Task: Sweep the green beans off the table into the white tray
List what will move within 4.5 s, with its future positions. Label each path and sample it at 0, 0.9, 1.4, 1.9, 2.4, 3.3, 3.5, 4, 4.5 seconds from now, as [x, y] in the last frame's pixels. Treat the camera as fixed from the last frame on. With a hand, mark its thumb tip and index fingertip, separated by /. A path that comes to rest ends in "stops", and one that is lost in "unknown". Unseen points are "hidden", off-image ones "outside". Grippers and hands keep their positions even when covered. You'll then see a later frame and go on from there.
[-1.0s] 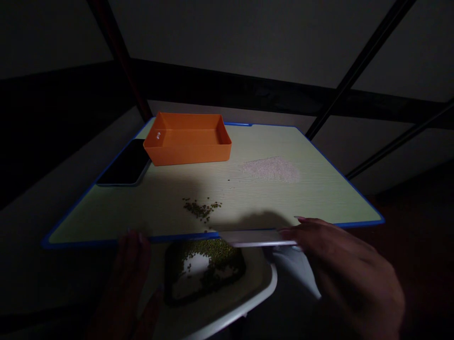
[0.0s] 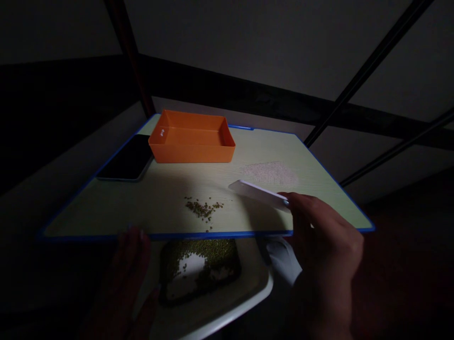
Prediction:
white plastic scraper: [258, 194] [258, 215] [253, 224] [248, 225] [255, 232] [257, 227] [243, 238] [242, 217] [250, 220]
right hand: [295, 208]/[281, 201] [289, 222]/[280, 224] [291, 231]/[277, 225] [287, 233]/[268, 223] [296, 239]/[280, 235] [295, 239]/[279, 229] [293, 253]/[268, 245] [276, 240]/[263, 228] [292, 241]/[279, 232]

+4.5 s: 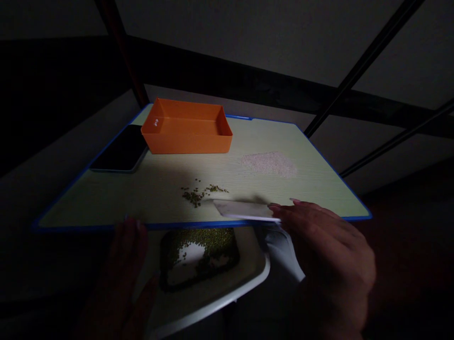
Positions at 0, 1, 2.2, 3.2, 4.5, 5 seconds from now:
white plastic scraper: [245, 210] [231, 173] [229, 203] [270, 192] [267, 190] [265, 194]
right hand: [288, 229]/[273, 220] [260, 186]/[246, 178] [264, 216]/[249, 210] [294, 177]/[284, 174] [293, 177]/[282, 173] [289, 179]/[278, 176]

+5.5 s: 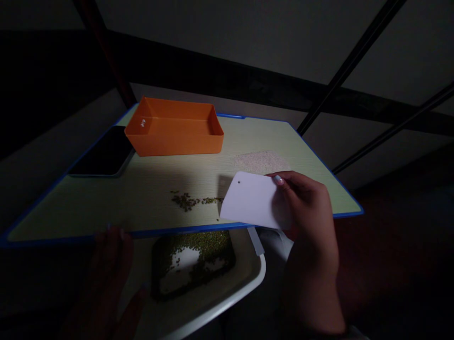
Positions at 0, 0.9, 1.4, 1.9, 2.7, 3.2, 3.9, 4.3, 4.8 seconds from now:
white plastic scraper: [254, 199] [263, 194] [261, 198] [261, 204] [259, 198] [257, 193] [259, 197] [250, 202] [253, 203]
right hand: [276, 181]/[267, 179] [289, 179]/[281, 178] [286, 182]/[277, 180] [281, 185]/[274, 186] [284, 183]/[275, 182] [282, 180]/[274, 179] [284, 182]/[276, 181] [273, 184]/[264, 183] [278, 184]/[270, 184]

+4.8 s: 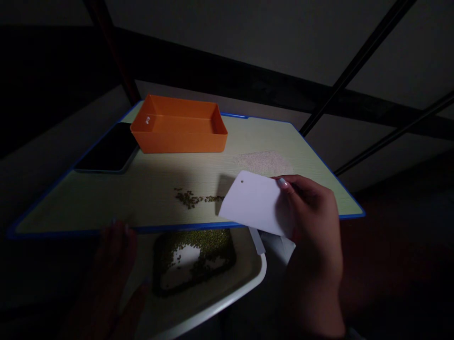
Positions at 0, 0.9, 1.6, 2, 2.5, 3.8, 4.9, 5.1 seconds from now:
white plastic scraper: [255, 202] [256, 192] [260, 195] [257, 199] [258, 203] [254, 204] stops

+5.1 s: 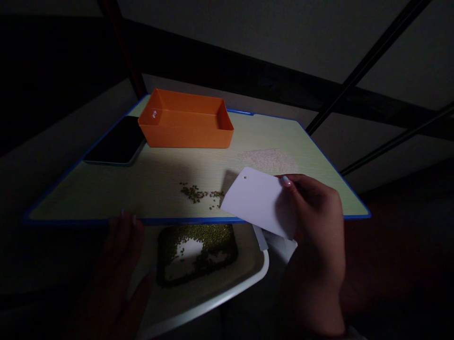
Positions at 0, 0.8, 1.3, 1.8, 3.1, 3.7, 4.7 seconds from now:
white plastic scraper: [258, 200] [255, 195] [255, 198] [256, 203] [248, 199] [245, 198] [257, 200]
right hand: [284, 183]/[275, 182] [282, 180]/[272, 177] [283, 182]/[274, 182] [281, 185]/[272, 186] [275, 181]/[265, 179] [272, 180]/[262, 178] [286, 185]/[278, 185]

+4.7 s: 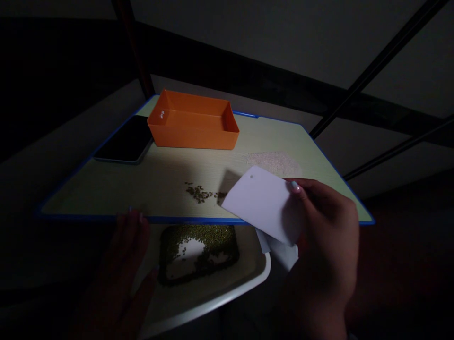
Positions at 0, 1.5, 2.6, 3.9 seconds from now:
white plastic scraper: [261, 202] [258, 218] [237, 185] [281, 215]
right hand: [291, 188]/[282, 188] [298, 250]/[276, 241] [265, 199]/[251, 194] [317, 236]/[300, 215]

